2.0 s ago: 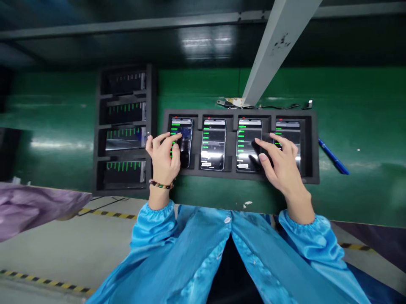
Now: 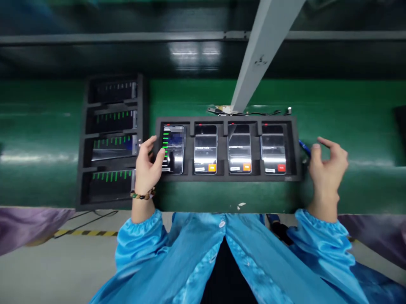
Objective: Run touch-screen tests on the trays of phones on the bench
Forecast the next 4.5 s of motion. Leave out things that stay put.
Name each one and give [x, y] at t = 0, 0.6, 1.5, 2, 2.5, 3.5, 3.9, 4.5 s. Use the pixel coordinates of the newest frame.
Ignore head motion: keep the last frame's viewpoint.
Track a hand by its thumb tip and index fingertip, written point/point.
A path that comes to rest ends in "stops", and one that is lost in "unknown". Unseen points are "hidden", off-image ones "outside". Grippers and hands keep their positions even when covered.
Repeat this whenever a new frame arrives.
smartphone with lit test screen: [173, 149] [173, 149] [173, 149] [173, 149] [174, 156] [173, 153] [172, 169] [171, 170]
smartphone with lit test screen: [206, 149] [206, 149] [205, 155] [210, 159] [206, 165] stops
smartphone with lit test screen: [240, 149] [240, 149] [240, 149] [240, 149] [239, 152] [239, 153] [237, 168] [240, 169]
smartphone with lit test screen: [274, 149] [274, 149] [272, 156] [277, 163] [281, 166] stops
thin black cable: [252, 113] [240, 115] [255, 115] [255, 115] [255, 115] [255, 115] [255, 115] [241, 115]
left hand: [166, 150]/[157, 137] [220, 126]/[214, 119] [219, 158]/[217, 137] [219, 160]/[219, 139] [189, 155]/[179, 138] [188, 154]/[181, 139] [180, 169]/[174, 152] [216, 118]/[211, 113]
right hand: [316, 144]/[316, 138] [244, 117]/[250, 117] [256, 153]/[271, 137] [269, 162]/[281, 147] [231, 160]/[235, 146] [237, 160]/[240, 143] [236, 169]/[241, 157] [266, 113]/[264, 113]

